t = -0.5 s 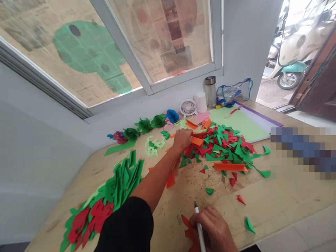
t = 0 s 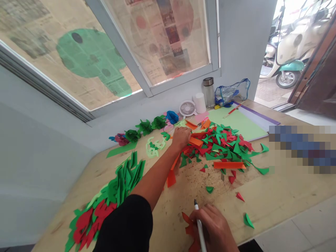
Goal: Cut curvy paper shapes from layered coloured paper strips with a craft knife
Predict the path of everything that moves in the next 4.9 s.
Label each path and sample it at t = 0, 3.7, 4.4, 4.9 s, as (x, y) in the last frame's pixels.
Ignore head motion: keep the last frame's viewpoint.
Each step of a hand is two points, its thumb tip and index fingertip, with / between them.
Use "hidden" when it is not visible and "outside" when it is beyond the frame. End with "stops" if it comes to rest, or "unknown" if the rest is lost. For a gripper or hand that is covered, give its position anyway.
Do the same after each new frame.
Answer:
white pen-shaped tool: (200, 228) (202, 243) (204, 250) (203, 249)
flat folded orange paper strip: hidden (190, 182) (190, 174) (184, 175)
bunch of folded orange paper strips: (194, 141) (177, 159) (148, 174) (148, 174)
left hand: (192, 136)/(190, 130) (179, 151)/(181, 153) (186, 179)/(188, 177) (218, 171)/(218, 164)

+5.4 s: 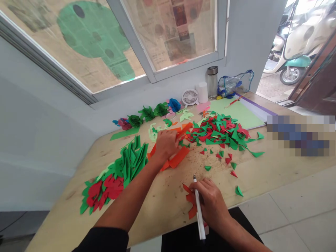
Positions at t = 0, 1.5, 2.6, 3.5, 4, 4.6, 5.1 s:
white pen-shaped tool: (199, 210) (224, 210) (209, 154) (201, 159) (200, 162) stops
orange wavy paper cutout: (191, 201) (184, 179) (179, 179) (180, 179) (183, 179) (184, 180) (182, 182)
left hand: (182, 138)/(182, 141) (179, 188)/(181, 180) (175, 187)/(175, 180) (174, 189)/(175, 181) (177, 188)/(179, 179) (178, 188)/(180, 180) (179, 188)/(180, 182)
right hand: (195, 191)/(190, 193) (205, 194)/(202, 189) (197, 151)/(195, 150) (187, 155)/(187, 150) (185, 159)/(186, 155) (186, 163)/(186, 158) (187, 161)/(186, 157)

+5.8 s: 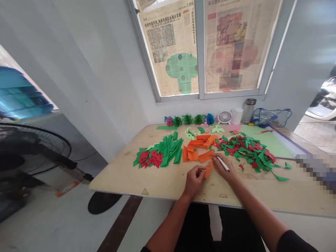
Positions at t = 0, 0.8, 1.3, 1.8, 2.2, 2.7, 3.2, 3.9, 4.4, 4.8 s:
white pen-shaped tool: (223, 163) (222, 164) (223, 165) (224, 168) (223, 168) (223, 169) (222, 168) (221, 170) stops
left hand: (206, 173)/(207, 171) (205, 172)/(206, 171) (204, 173)/(206, 174) (204, 173)/(207, 174) (200, 171)/(204, 170) (199, 170)/(201, 169) (193, 156)/(196, 155) (193, 150)/(194, 151) (198, 154)/(198, 154) (198, 154)/(198, 156)
right hand: (215, 159)/(213, 158) (214, 159)/(212, 158) (213, 159)/(211, 157) (211, 161)/(210, 161) (211, 161)/(211, 161) (210, 162)/(210, 162) stops

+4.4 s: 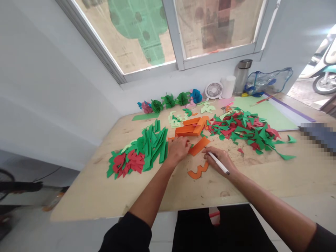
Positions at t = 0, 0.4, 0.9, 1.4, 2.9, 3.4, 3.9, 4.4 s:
long folded orange paper strip: (201, 125) (201, 125) (201, 125) (201, 125) (214, 127) (211, 128) stops
left hand: (189, 144)/(189, 144) (188, 144)/(189, 147) (188, 145)/(188, 147) (189, 144)/(190, 146) (216, 125)/(220, 115) (209, 139)/(211, 140) (209, 141)/(211, 138) (210, 143)/(212, 138)

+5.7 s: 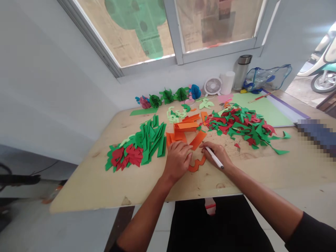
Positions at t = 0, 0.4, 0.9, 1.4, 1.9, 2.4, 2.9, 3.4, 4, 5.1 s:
white pen-shaped tool: (214, 156) (217, 153) (218, 154) (218, 154) (218, 155) (218, 154) (218, 155) (217, 154) (220, 153) (220, 155)
orange wavy paper cutout: (197, 165) (197, 164) (197, 168) (193, 166) (190, 168) stops
folded green paper strip: (162, 147) (162, 147) (162, 147) (162, 147) (162, 147) (162, 147) (159, 155) (169, 166) (171, 166) (205, 157)
left hand: (190, 153)/(194, 150) (195, 169)/(194, 165) (199, 174)/(197, 174) (199, 174)/(197, 174) (161, 160)/(162, 154) (157, 161)/(158, 155) (152, 165)/(154, 165) (164, 180)/(166, 183) (162, 181)/(165, 182) (205, 173)/(204, 174)
right hand: (204, 150)/(199, 149) (207, 147)/(204, 144) (206, 147)/(204, 145) (206, 147)/(204, 146) (205, 148)/(204, 146) (206, 147)/(204, 146) (206, 148)/(203, 146) (206, 148)/(203, 147) (207, 147)/(203, 144) (204, 149)/(204, 143)

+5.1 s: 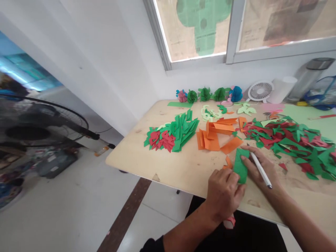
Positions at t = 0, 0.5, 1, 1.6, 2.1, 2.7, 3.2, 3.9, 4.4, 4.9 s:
white pen-shaped tool: (260, 169) (259, 169) (251, 164) (207, 140) (232, 177) (270, 180) (271, 181) (270, 181) (274, 179) (278, 179)
orange wavy paper cutout: (228, 163) (228, 163) (228, 163) (228, 163) (228, 163) (228, 170) (211, 162) (175, 141) stops
folded green paper strip: (241, 165) (240, 166) (231, 161) (183, 133) hidden hidden hidden hidden hidden hidden
red curved paper cutout: (155, 137) (155, 137) (154, 141) (154, 146) (204, 164) (245, 160) (244, 160) (244, 159) (249, 158) (252, 156)
right hand: (242, 157)/(241, 150) (241, 157)/(241, 150) (231, 152)/(231, 146) (192, 134)/(193, 129) (216, 163)/(213, 161) (252, 164)/(252, 162) (254, 166)/(253, 163) (253, 165)/(253, 162) (255, 163)/(256, 160) (259, 162)/(259, 160)

